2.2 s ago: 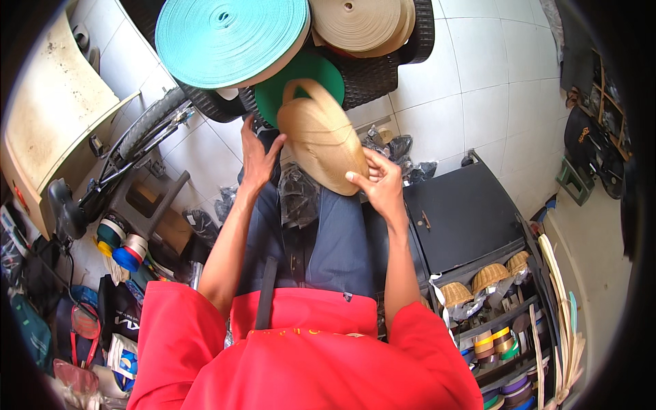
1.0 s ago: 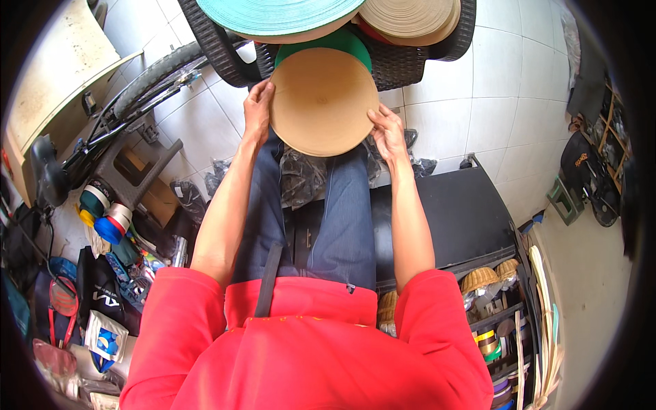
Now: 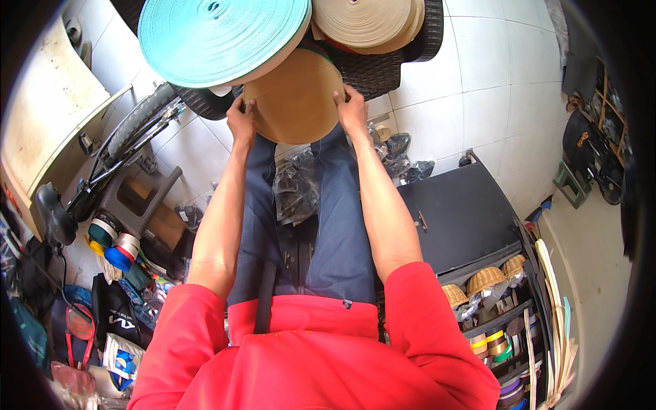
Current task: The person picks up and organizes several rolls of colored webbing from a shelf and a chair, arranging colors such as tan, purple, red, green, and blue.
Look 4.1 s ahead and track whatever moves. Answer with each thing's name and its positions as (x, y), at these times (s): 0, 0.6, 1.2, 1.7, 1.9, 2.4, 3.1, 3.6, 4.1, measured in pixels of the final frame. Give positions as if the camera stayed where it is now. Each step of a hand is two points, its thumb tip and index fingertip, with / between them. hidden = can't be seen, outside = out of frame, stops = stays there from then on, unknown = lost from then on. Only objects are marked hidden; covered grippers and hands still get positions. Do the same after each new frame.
beige webbing roll with round hole: (359, 12) (356, 1) outside outside outside outside (358, 4) (357, 7) outside
beige webbing roll with slit center: (410, 31) (410, 31) (410, 31) (410, 31) (410, 31) (388, 8) (393, 15) (392, 17) (383, 8)
left hand: (251, 99)/(246, 91) (343, 86)/(331, 74) (344, 106)/(330, 81) (375, 34)/(326, 3) (380, 29)/outside (391, 46)/(345, 1) (387, 48)/(354, 2) (385, 52)/(355, 5) (385, 41)/outside
right hand: (334, 92)/(341, 84) (372, 10)/outside (334, 17)/outside (356, 5)/outside (405, 26)/(433, 36) (394, 41)/(392, 27) (374, 34)/(385, 47) (371, 38)/(387, 42) (374, 40)/(388, 41)

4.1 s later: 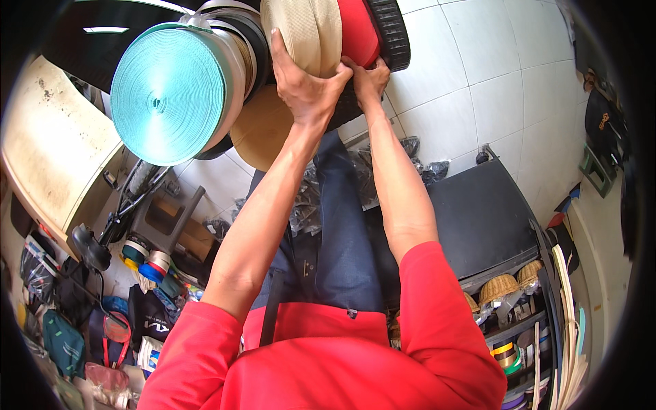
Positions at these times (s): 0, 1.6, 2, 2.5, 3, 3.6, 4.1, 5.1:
beige webbing roll with round hole: (290, 34) (305, 174) (275, 150) (278, 147) (257, 157) (266, 157) (274, 146) (270, 142)
beige webbing roll with slit center: (325, 34) (285, 117) (276, 100) (296, 100) stops
left hand: (340, 66)/(275, 32) (268, 173)/(270, 154) (241, 142)/(243, 134) (242, 138)/(232, 133) (280, 148)/(261, 128) (232, 143)/(232, 128) (219, 134)/(222, 125) (240, 169)/(237, 163)
right hand: (344, 58)/(362, 54) (341, 180)/(350, 136) (297, 144)/(311, 123) (314, 104)/(340, 90) (318, 89)/(313, 77) (308, 106)/(302, 98) (283, 91)/(281, 88) (302, 115)/(311, 104)

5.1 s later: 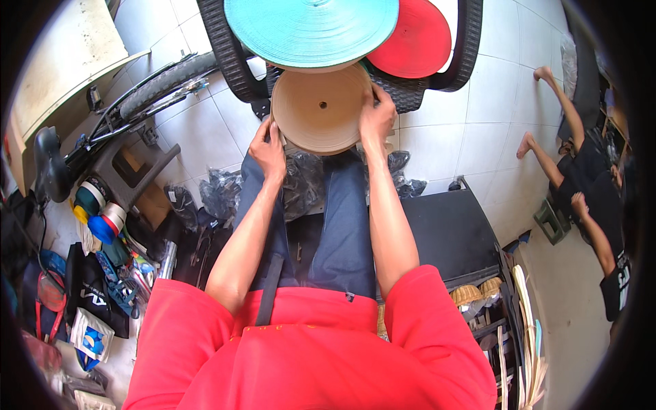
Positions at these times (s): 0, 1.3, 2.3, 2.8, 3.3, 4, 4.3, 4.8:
red webbing roll: (407, 37) (403, 35) (401, 33) (405, 27) (403, 28) (403, 31) (403, 31) (421, 26)
left hand: (273, 122)/(271, 115) (288, 147)/(282, 141) (284, 145)/(279, 140) (285, 145)/(279, 141) (283, 147)/(280, 143) (375, 117)/(374, 103) (391, 68)/(370, 63) (396, 56)/(375, 45)
right hand: (366, 91)/(373, 86) (418, 29)/(446, 35) (406, 52)/(422, 74) (412, 46)/(432, 54) (426, 51)/(422, 54) (416, 86)/(414, 94) (464, 48)/(459, 49) (455, 29)/(451, 27)

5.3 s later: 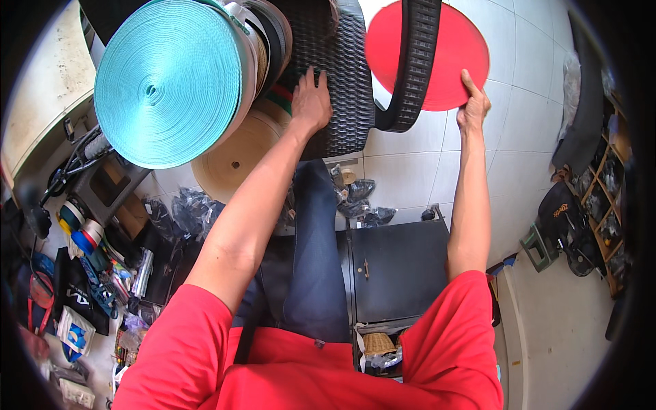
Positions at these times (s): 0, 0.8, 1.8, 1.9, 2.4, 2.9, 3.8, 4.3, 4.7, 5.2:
red webbing roll: (430, 55) (504, 293) (99, 338) (100, 336) (118, 366) outside outside outside stops
left hand: (324, 104)/(322, 73) (403, 333)/(414, 241) (97, 339)/(102, 334) (102, 341)/(104, 335) (141, 384)/(138, 375) outside outside outside stops
right hand: (462, 72)/(466, 70) (514, 356)/(531, 325) (76, 348)/(87, 339) (70, 336)/(81, 333) (82, 351)/(88, 341) outside outside outside outside outside

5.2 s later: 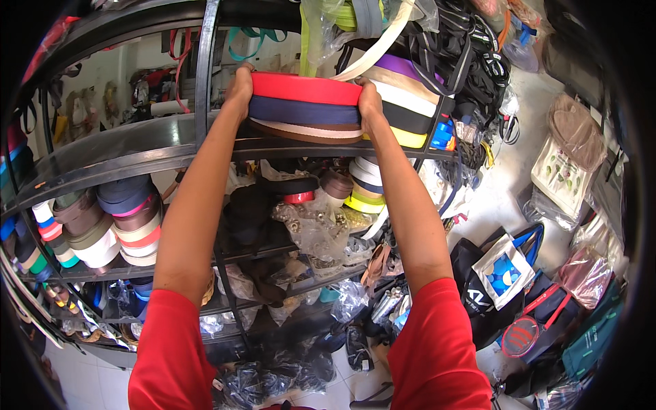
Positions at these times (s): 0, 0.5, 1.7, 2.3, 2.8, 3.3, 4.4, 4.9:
left hand: (248, 67)/(253, 75) (255, 61)/(252, 75) (338, 85)/(341, 78) (373, 218)/(374, 224) (349, 409)/outside outside outside outside
right hand: (361, 80)/(355, 89) (372, 79)/(364, 87) (369, 75)/(370, 74) (385, 213)/(385, 201) outside outside outside outside

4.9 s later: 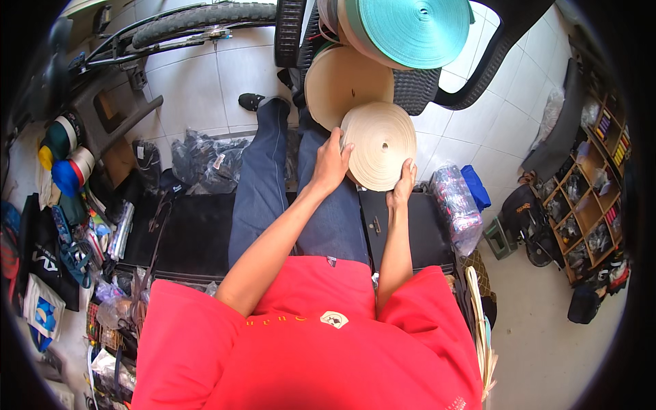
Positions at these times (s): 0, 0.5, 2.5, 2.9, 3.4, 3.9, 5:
golden tan webbing roll: hidden hidden hidden (357, 79) (357, 79) (357, 79) (362, 123)
beige webbing roll with round hole: (382, 147) (401, 141) (419, 22) (419, 22) hidden hidden hidden
beige webbing roll with slit center: (350, 89) (350, 89) (347, 100) (378, 145) (461, 37) (435, 13) (435, 22)
left hand: (351, 144)/(342, 133) (378, 136)/(368, 121) (317, 85)/(306, 74) (345, 137)/(337, 121) outside outside (324, 127)/(318, 114)
right hand: (410, 158)/(405, 153) (419, 160)/(413, 152) (379, 98)/(380, 95) (417, 153)/(415, 147) (533, 83)/(517, 57) (507, 48)/(491, 24) (390, 133)/(400, 125)

